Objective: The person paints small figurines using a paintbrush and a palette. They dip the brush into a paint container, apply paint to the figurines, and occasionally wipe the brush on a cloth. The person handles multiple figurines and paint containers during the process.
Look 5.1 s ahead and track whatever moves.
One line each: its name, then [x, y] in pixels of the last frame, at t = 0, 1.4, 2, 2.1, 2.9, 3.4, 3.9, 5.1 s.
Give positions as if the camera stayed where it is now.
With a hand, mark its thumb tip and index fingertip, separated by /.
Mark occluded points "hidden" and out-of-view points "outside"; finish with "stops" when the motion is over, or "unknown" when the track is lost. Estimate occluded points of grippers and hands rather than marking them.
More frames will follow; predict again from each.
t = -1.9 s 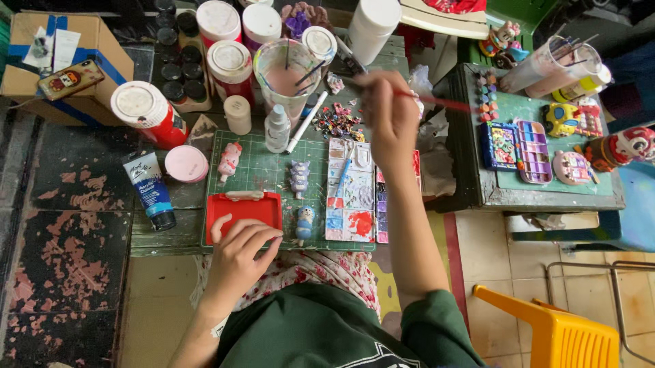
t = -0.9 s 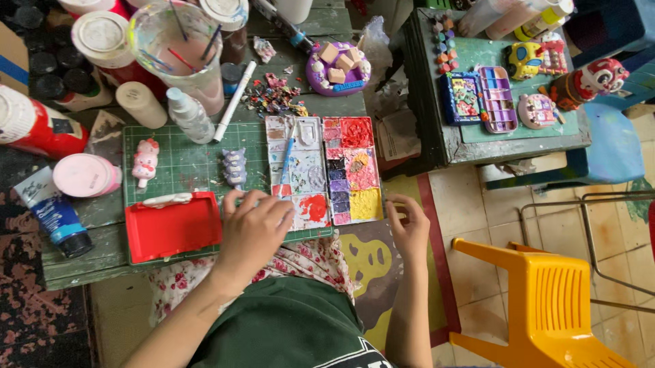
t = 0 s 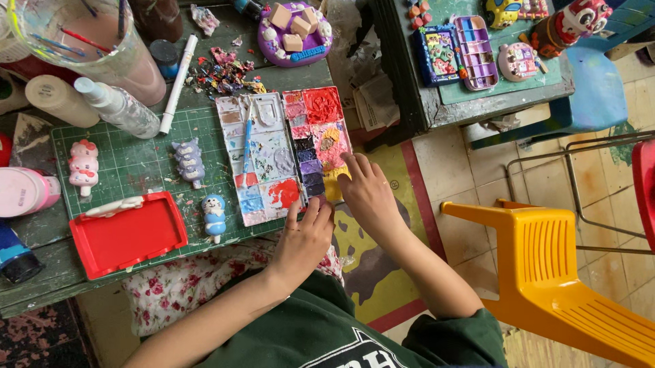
sheet of dried yellow paint: [335, 185] [335, 185] [335, 185] [335, 185] [322, 195] stops
left hand: [321, 230]/[321, 218] [303, 239]/[311, 216] [295, 241]/[301, 224] [295, 242]/[301, 225] [290, 239]/[297, 221] [287, 237]/[292, 225] [285, 239]/[288, 229] [281, 242]/[288, 225]
right hand: [349, 190]/[350, 183] [339, 201]/[341, 185] [322, 204]/[327, 199] [321, 202]/[327, 198] [326, 202]/[329, 195] [318, 210]/[305, 197] [317, 201]/[317, 198] [326, 204]/[334, 177]

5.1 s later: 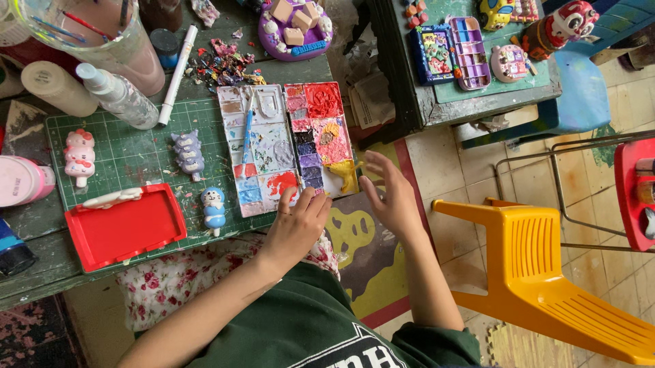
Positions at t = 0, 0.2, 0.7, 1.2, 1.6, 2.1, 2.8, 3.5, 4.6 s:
sheet of dried yellow paint: [343, 175] [341, 177] [339, 174] [343, 180] [348, 177] [353, 171] [358, 175] [356, 176] [403, 98]
left hand: [317, 215]/[325, 199] [315, 215]/[320, 202] [314, 216]/[318, 208] [315, 216]/[319, 205] [316, 216]/[322, 201] [314, 215]/[320, 201] [314, 216]/[321, 200] [326, 193]/[327, 176] [319, 192]/[327, 172]
right hand: [361, 178]/[369, 153] [333, 177]/[342, 164] [333, 171]/[337, 165] [346, 161]/[350, 157] [354, 158]/[356, 150] [374, 156]/[367, 156] [382, 168]/[377, 168] [375, 169]/[372, 168] [431, 89]/[430, 90]

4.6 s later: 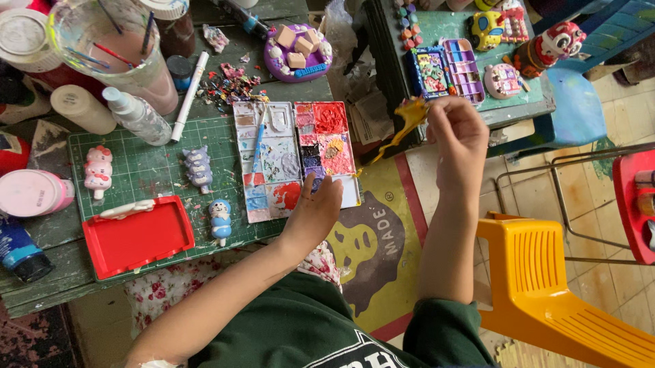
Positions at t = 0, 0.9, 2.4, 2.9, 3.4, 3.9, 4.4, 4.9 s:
sheet of dried yellow paint: [410, 116] [223, 78] stops
thin strip of dried yellow paint: hidden hidden [353, 178] [357, 157] [381, 123] hidden hidden hidden
left hand: [328, 205]/[336, 185] [349, 201]/[350, 190] [329, 210]/[331, 200] [327, 212]/[330, 202] [327, 212]/[330, 202] [332, 209]/[338, 193] [338, 209]/[345, 189] [343, 208]/[349, 187]
right hand: [435, 107]/[434, 108] [278, 66]/[273, 59] [356, 168]/[359, 163] [364, 149]/[364, 146] [393, 115]/[393, 112] [237, 80]/[233, 65] [255, 78]/[249, 72] [257, 77]/[236, 73]

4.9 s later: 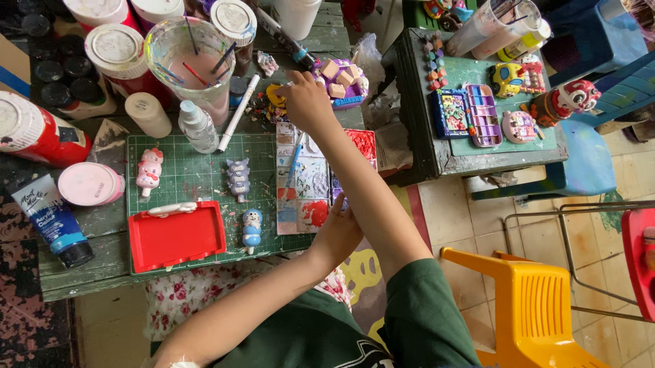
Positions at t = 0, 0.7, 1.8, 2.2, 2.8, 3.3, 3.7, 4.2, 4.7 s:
left hand: [354, 226]/[362, 207] [347, 224]/[347, 220] [334, 225]/[343, 211] [332, 228]/[341, 215] stops
right hand: [292, 98]/[274, 92] [308, 89]/[313, 85] [376, 224]/[378, 213] [365, 199]/[367, 193] [365, 189]/[370, 189] [372, 189]/[374, 181] [372, 191]/[372, 179] [366, 181]/[372, 152] [364, 176]/[360, 156]

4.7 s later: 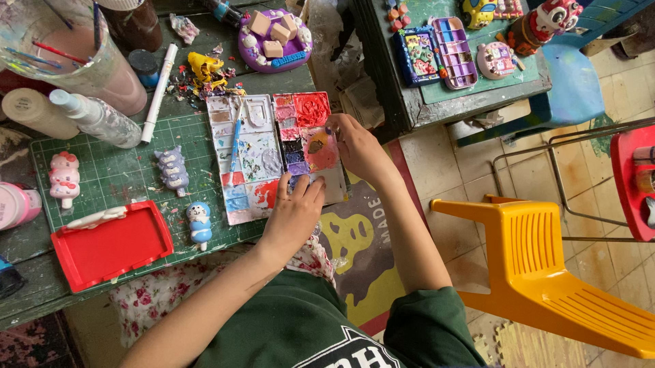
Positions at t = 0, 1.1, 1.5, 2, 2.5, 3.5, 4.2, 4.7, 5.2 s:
right hand: [337, 142]/[329, 120] [334, 133]/[343, 135] [334, 123]/[339, 123] [343, 118]/[350, 111] [333, 127]/[337, 126] [337, 137]/[341, 136] [349, 158]/[347, 153] [361, 181]/[362, 175] [346, 141]/[345, 134]

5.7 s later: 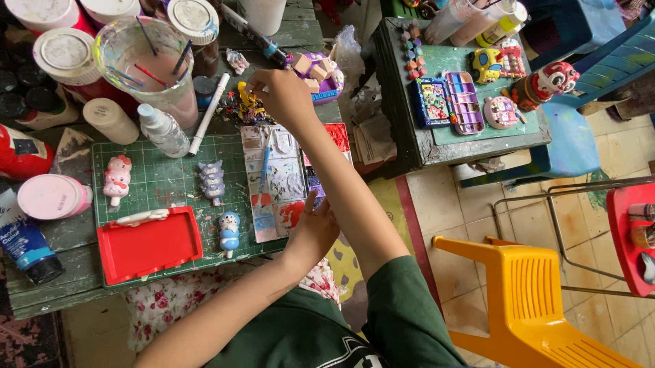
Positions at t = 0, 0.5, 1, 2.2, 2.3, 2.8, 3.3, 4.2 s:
right hand: [252, 91]/[249, 83] [259, 91]/[268, 83] [352, 172]/[351, 166] [364, 196]/[367, 181] [359, 192]/[362, 170] [352, 185]/[351, 167] [352, 192]/[361, 165] [353, 180]/[360, 169]

